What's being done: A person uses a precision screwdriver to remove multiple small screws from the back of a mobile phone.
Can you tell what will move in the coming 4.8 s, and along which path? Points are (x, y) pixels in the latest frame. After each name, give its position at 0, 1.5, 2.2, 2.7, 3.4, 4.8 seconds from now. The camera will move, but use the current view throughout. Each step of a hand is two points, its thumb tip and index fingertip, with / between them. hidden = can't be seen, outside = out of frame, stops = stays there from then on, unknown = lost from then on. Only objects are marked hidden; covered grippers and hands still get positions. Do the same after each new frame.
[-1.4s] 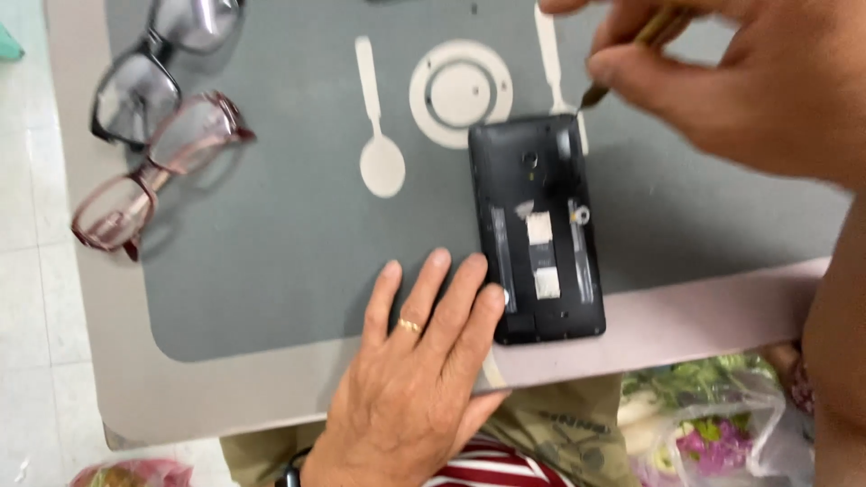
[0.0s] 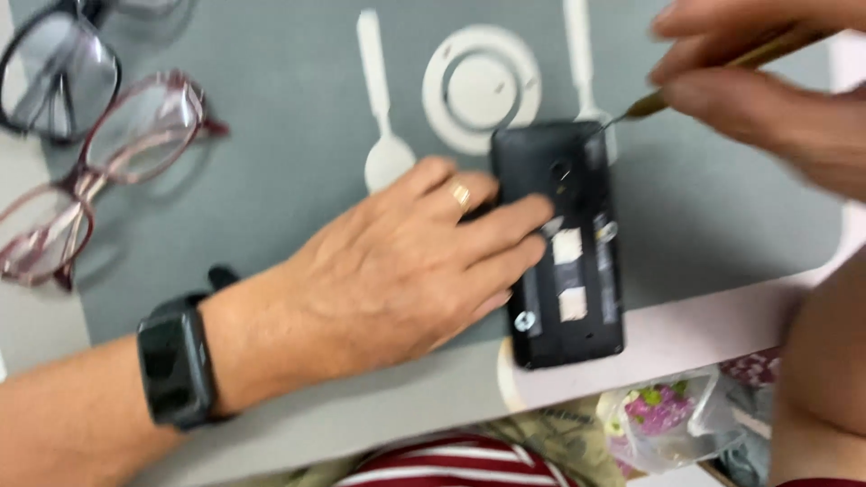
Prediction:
brass precision screwdriver: (717, 74) (734, 31) (714, 68) (718, 69) (727, 52) (732, 48)
left hand: (516, 273)/(523, 242) (501, 295)/(530, 255) (498, 306)/(531, 258) (500, 297)/(531, 259) (498, 300)/(532, 261) (506, 304)/(536, 256)
right hand: (678, 89)/(663, 36) (640, 58)/outside (691, 83)/(656, 6) (669, 81)/(663, 2) (657, 55)/outside (707, 52)/outside

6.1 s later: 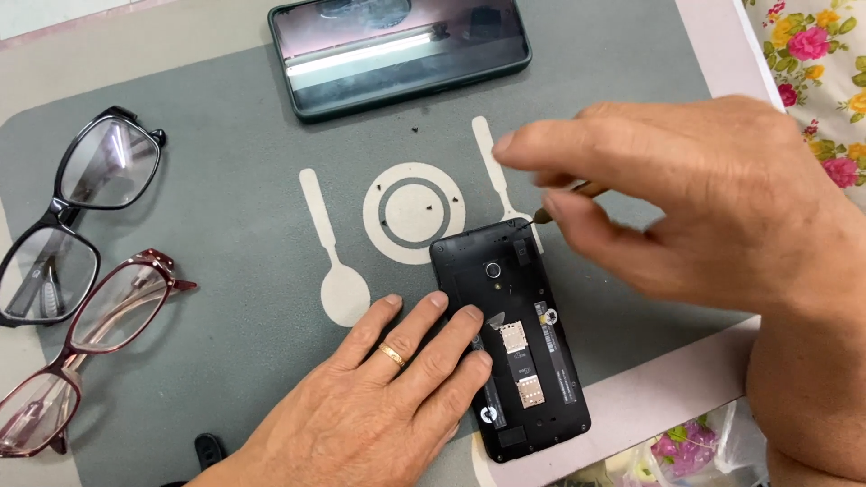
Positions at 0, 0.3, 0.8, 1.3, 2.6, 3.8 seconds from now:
brass precision screwdriver: (585, 192) (584, 194) (569, 203) (554, 212) (601, 195) (561, 177)
left hand: (447, 408)/(480, 359) (448, 406)/(479, 358) (448, 406)/(480, 358) (448, 410)/(481, 353) (467, 423)/(465, 339) (415, 416)/(403, 396)
right hand: (576, 175)/(517, 164) (579, 180)/(525, 173) (556, 184)/(523, 183) (571, 198)/(499, 189) (576, 163)/(563, 145) (552, 145)/(540, 118)

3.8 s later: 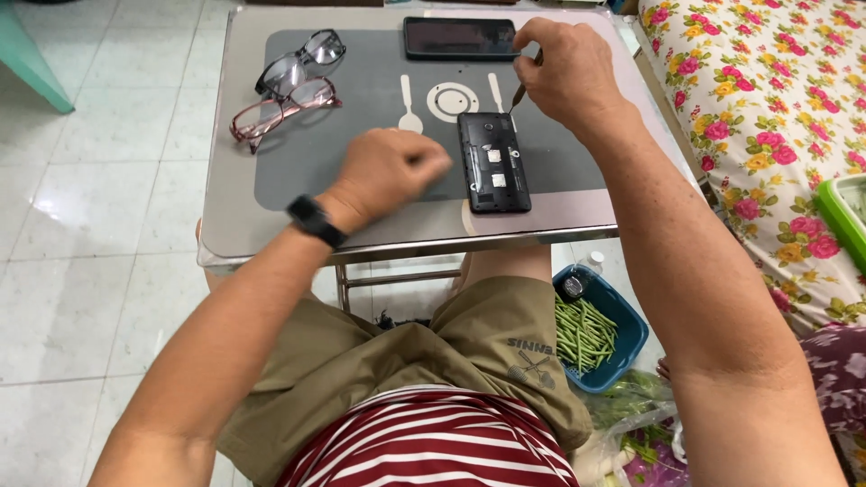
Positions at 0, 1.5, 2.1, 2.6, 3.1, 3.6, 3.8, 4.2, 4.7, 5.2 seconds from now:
brass precision screwdriver: (528, 78) (541, 82) (540, 72) (534, 68) (542, 72) (540, 68) (532, 68) (538, 67) stops
left hand: (442, 157)/(435, 161) (453, 152)/(454, 130) (453, 150)/(453, 133) (454, 152)/(453, 135) (450, 149)/(452, 135) (449, 149)/(463, 133) stops
right hand: (523, 57)/(519, 46) (536, 86)/(515, 59) (532, 73)/(515, 57) (531, 69)/(507, 44) (521, 70)/(519, 49) (526, 70)/(514, 46) (541, 76)/(499, 49) (541, 81)/(507, 48) (522, 70)/(507, 50) (519, 72)/(515, 44)

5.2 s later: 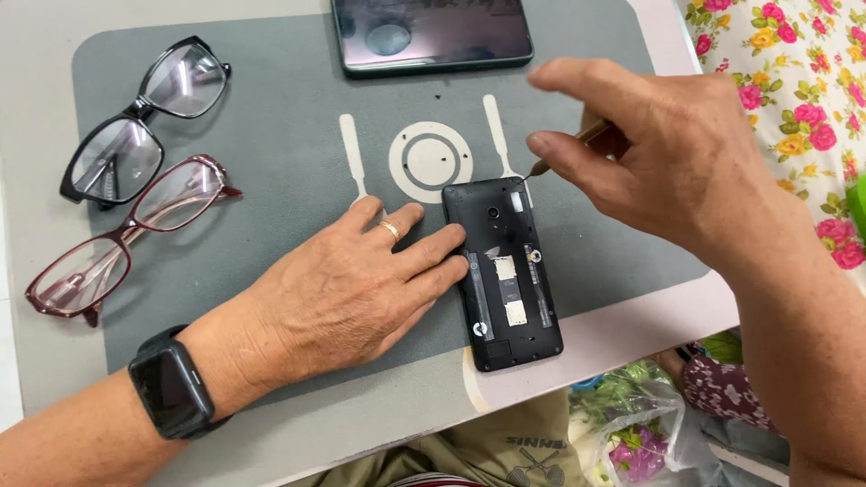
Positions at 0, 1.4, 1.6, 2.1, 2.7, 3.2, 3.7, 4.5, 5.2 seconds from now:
right hand: (542, 132)/(540, 90) (555, 124)/(540, 108) (570, 131)/(541, 98) (558, 120)/(540, 107) (586, 136)/(532, 80) (572, 153)/(523, 106) (570, 141)/(537, 97) (580, 160)/(524, 105) (554, 147)/(542, 96)

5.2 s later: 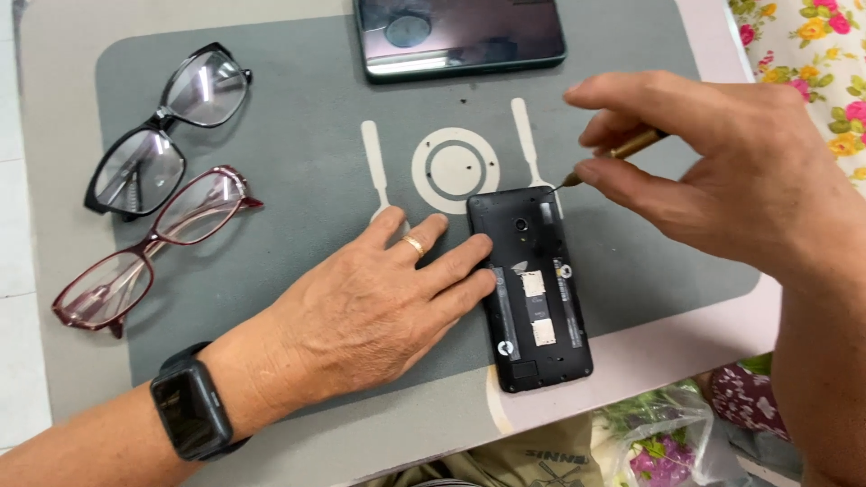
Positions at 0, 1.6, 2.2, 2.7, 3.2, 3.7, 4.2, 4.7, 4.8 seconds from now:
brass precision screwdriver: (625, 147) (614, 148) (619, 113) (639, 104) (659, 95) (567, 105) (565, 112) (552, 114) (556, 114)
left hand: (455, 305)/(487, 269) (456, 309)/(486, 273) (448, 305)/(476, 270) (434, 303)/(466, 265) (445, 315)/(471, 277) (443, 315)/(454, 279) stops
right hand: (588, 158)/(577, 104) (581, 149)/(588, 144) (674, 175)/(675, 115) unknown

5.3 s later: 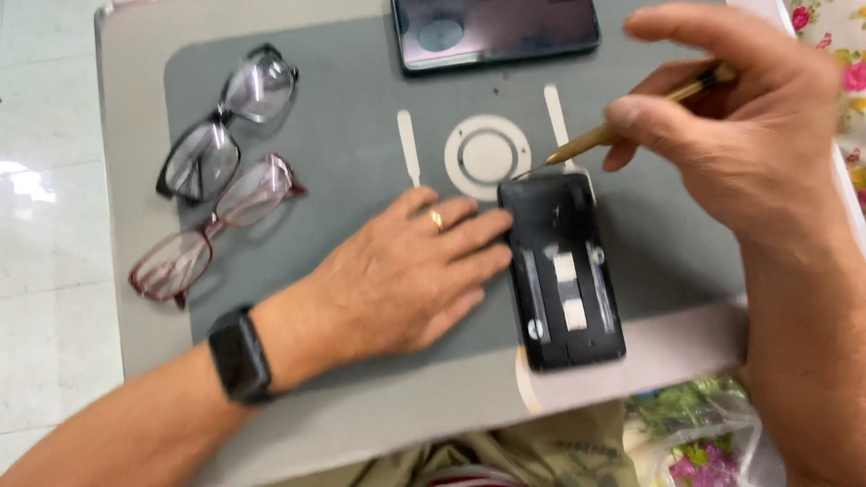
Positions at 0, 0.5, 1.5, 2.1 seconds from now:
brass precision screwdriver: (633, 119) (699, 324) (650, 354) (661, 362)
tiny black screw: (516, 179) (580, 374) hidden hidden
right hand: (607, 103)/(623, 38) (652, 310)/(652, 234) (601, 339)/(583, 294) (616, 350)/(606, 306)

